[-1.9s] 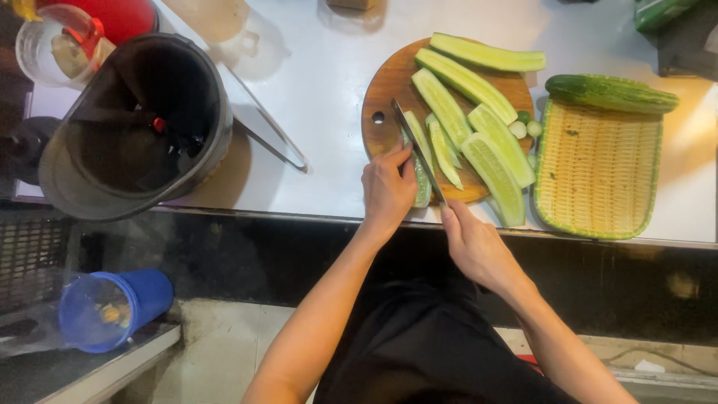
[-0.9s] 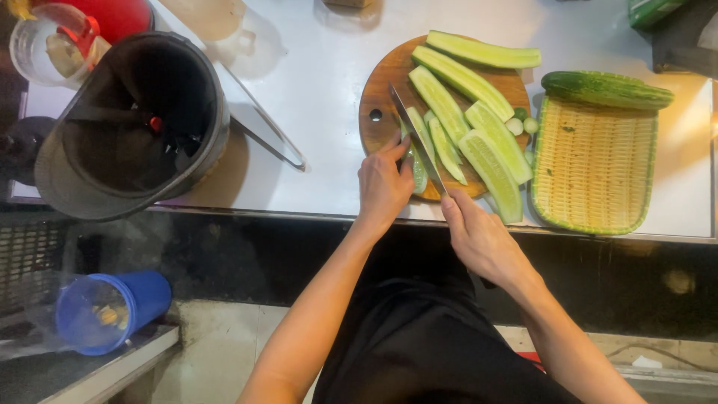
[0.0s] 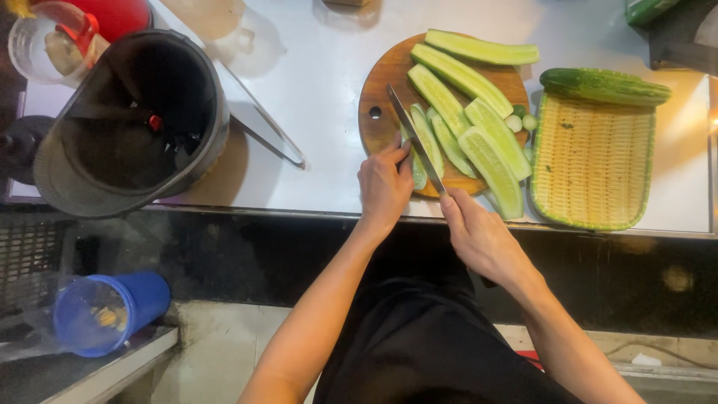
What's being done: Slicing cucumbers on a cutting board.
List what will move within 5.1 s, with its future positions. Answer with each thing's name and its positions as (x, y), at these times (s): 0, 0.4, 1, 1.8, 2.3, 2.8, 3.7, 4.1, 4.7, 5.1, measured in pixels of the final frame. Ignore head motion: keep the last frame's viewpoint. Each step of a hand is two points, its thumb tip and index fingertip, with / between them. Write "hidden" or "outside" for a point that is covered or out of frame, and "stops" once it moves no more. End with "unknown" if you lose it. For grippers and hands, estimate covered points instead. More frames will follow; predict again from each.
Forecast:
kitchen knife with wooden handle: (420, 149) (426, 161) (427, 143) (418, 140) (420, 148) (424, 160) (418, 150) (424, 166) (423, 149) (418, 150)
left hand: (409, 155)/(410, 138) (411, 156)/(412, 137) (412, 155)/(411, 134) (410, 159)/(412, 136) (408, 157)/(412, 136) (406, 158)/(410, 138) (406, 154)/(401, 139) (406, 155)/(403, 142) (410, 152)/(406, 152) (410, 151)/(406, 152)
right hand: (446, 199)/(446, 203) (449, 211)/(447, 202) (453, 196)/(451, 198) (443, 193)/(442, 192) (448, 199)/(445, 200) (445, 212)/(443, 210) (444, 200)/(443, 195) (449, 219)/(449, 209) (447, 204)/(446, 195) (443, 202)/(442, 197)

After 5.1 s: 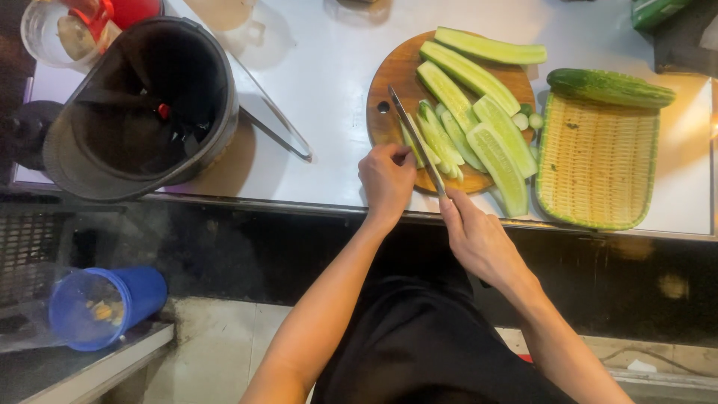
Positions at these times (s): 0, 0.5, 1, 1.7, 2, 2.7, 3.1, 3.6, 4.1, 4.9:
kitchen knife with wooden handle: (421, 149) (426, 162) (417, 147) (438, 138) (423, 155) (422, 125) (544, 102) (582, 114) (536, 164) (494, 200)
cucumber piece cut into thin strips: (431, 143) (432, 143) (433, 142) (442, 140) (440, 139) (449, 132) (437, 128) (452, 142) (452, 142) (445, 148)
long narrow cucumber half: (490, 48) (490, 48) (490, 48) (490, 48) (490, 48) (490, 48) (490, 48) (490, 48) (500, 37) (496, 27)
wide cucumber half: (471, 75) (471, 75) (471, 75) (471, 75) (471, 75) (471, 75) (471, 75) (471, 75) (484, 54) (486, 55)
pale cucumber half: (499, 169) (499, 169) (499, 169) (499, 169) (499, 169) (499, 169) (499, 169) (521, 175) (456, 92) (456, 92)
left hand: (412, 151)/(408, 151) (410, 151)/(406, 151) (407, 152)/(403, 152) (444, 149)/(424, 127) (458, 148)/(438, 125) (462, 120)/(448, 97) (499, 162)/(478, 123) (511, 140)/(498, 125) (449, 45)/(439, 34) (434, 119)/(421, 98)
right hand: (445, 200)/(443, 197) (452, 216)/(449, 208) (445, 196)/(442, 194) (461, 200)/(472, 167) (448, 210)/(455, 177) (446, 197)/(455, 164) (529, 176)/(540, 152) (562, 188)/(573, 163) (536, 217)/(544, 187) (505, 257)/(505, 235)

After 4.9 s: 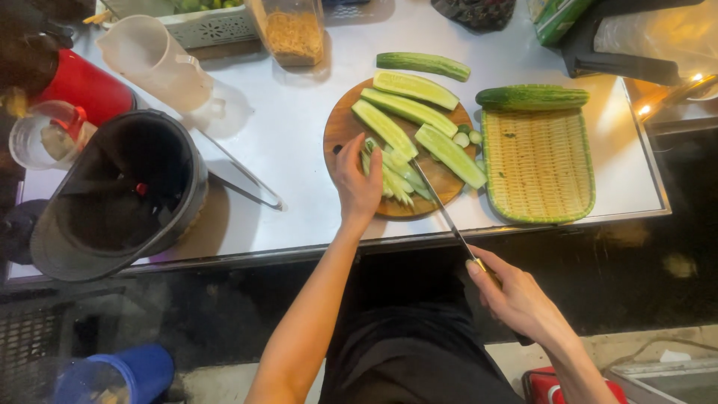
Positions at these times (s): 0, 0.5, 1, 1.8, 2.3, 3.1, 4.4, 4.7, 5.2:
kitchen knife with wooden handle: (447, 215) (433, 222) (404, 219) (578, 194) (528, 163) (388, 158) (392, 161) (385, 163) (380, 162)
cucumber piece cut into thin strips: (393, 177) (389, 173) (378, 164) (523, 160) (507, 165) stops
pale cucumber half: (385, 129) (385, 129) (385, 129) (385, 129) (376, 133) (378, 180) (382, 176) stops
left hand: (380, 154)/(366, 138) (411, 171)/(372, 144) (396, 177)/(384, 146) (544, 172)/(531, 145) (376, 118)/(324, 101) (385, 176)/(374, 160) stops
right hand: (466, 267)/(466, 246) (463, 261)/(445, 268) (429, 239)/(418, 257) (588, 244)/(566, 242) (551, 215)/(530, 215) (420, 208)/(421, 189) (425, 202)/(421, 195) (420, 203)/(416, 196) (416, 202)/(412, 198)

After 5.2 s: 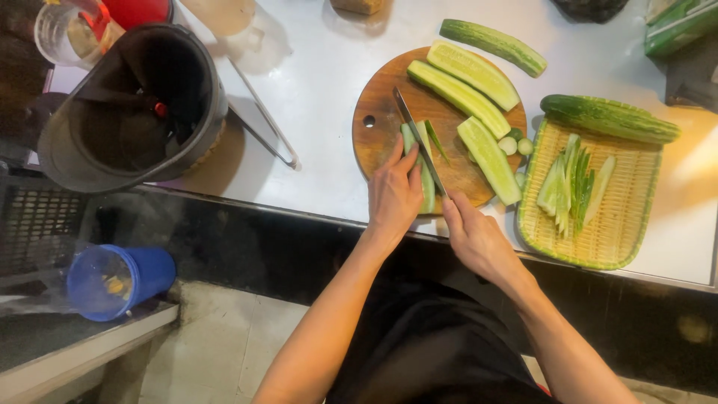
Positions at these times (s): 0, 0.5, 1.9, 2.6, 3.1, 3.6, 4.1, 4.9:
kitchen knife with wooden handle: (423, 148) (422, 151) (422, 150) (433, 171) (427, 150) (420, 150) (421, 146) (419, 155)
right hand: (449, 203)/(447, 196) (452, 207)/(450, 199) (450, 204)/(448, 198) (461, 225)/(458, 220) (454, 204)/(454, 202) (449, 207)/(448, 196) (449, 203)/(447, 191) (447, 215)/(447, 212)

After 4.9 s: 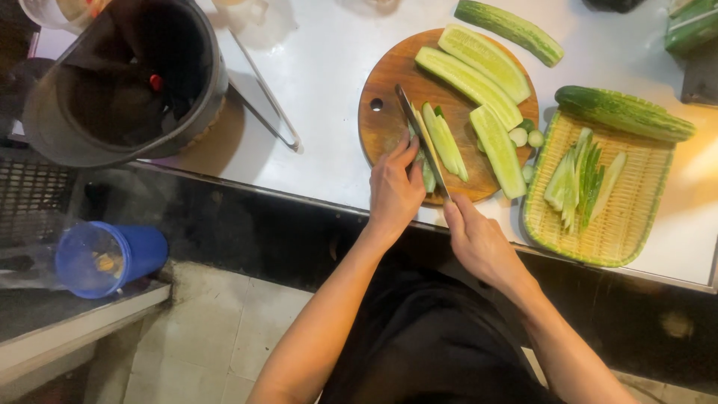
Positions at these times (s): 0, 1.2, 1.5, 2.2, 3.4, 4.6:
kitchen knife with wooden handle: (425, 148) (421, 144) (430, 144) (429, 162) (419, 143) (424, 166)
left hand: (417, 164)/(417, 135) (416, 168)/(414, 141) (414, 164)/(410, 143) (414, 163)/(415, 139) (415, 168)/(418, 148) (412, 165)/(413, 154)
right hand: (451, 211)/(450, 207) (444, 199)/(442, 193) (452, 199)/(452, 187) (451, 222)/(451, 213) (444, 204)/(443, 196) (446, 224)/(445, 215)

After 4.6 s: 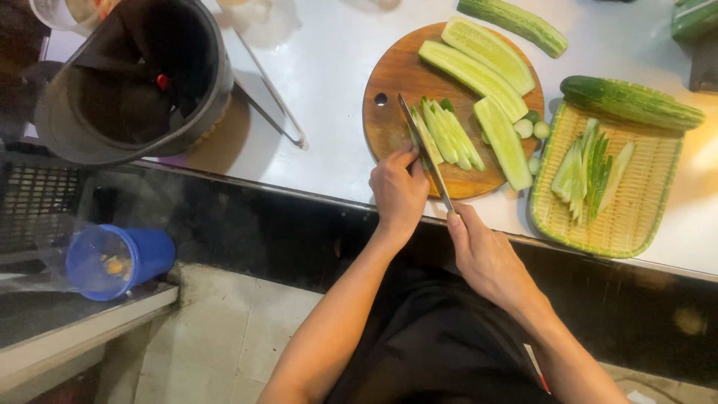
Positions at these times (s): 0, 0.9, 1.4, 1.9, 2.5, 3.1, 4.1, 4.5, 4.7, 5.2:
kitchen knife with wooden handle: (429, 159) (411, 140) (427, 152) (433, 140) (425, 134) (417, 128) (421, 128) (420, 136) (425, 143) (425, 136)
short cucumber half: (503, 143) (510, 139) (508, 110) (416, 152) (414, 148) stops
pale cucumber half: (440, 137) (464, 130) stops
left hand: (417, 159)/(418, 148) (510, 153)/(521, 146) (486, 133)/(531, 115) (405, 174)/(422, 149) (413, 148)/(411, 120) (414, 149)/(415, 120) (412, 150)/(413, 127) stops
right hand: (453, 217)/(451, 209) (449, 206)/(444, 204) (460, 202)/(455, 194) (456, 196)/(450, 194) (450, 191)/(448, 180) (444, 183)/(442, 173) (447, 185)/(446, 174) (448, 190)/(445, 177) (452, 201)/(450, 191) (451, 191)/(448, 181)

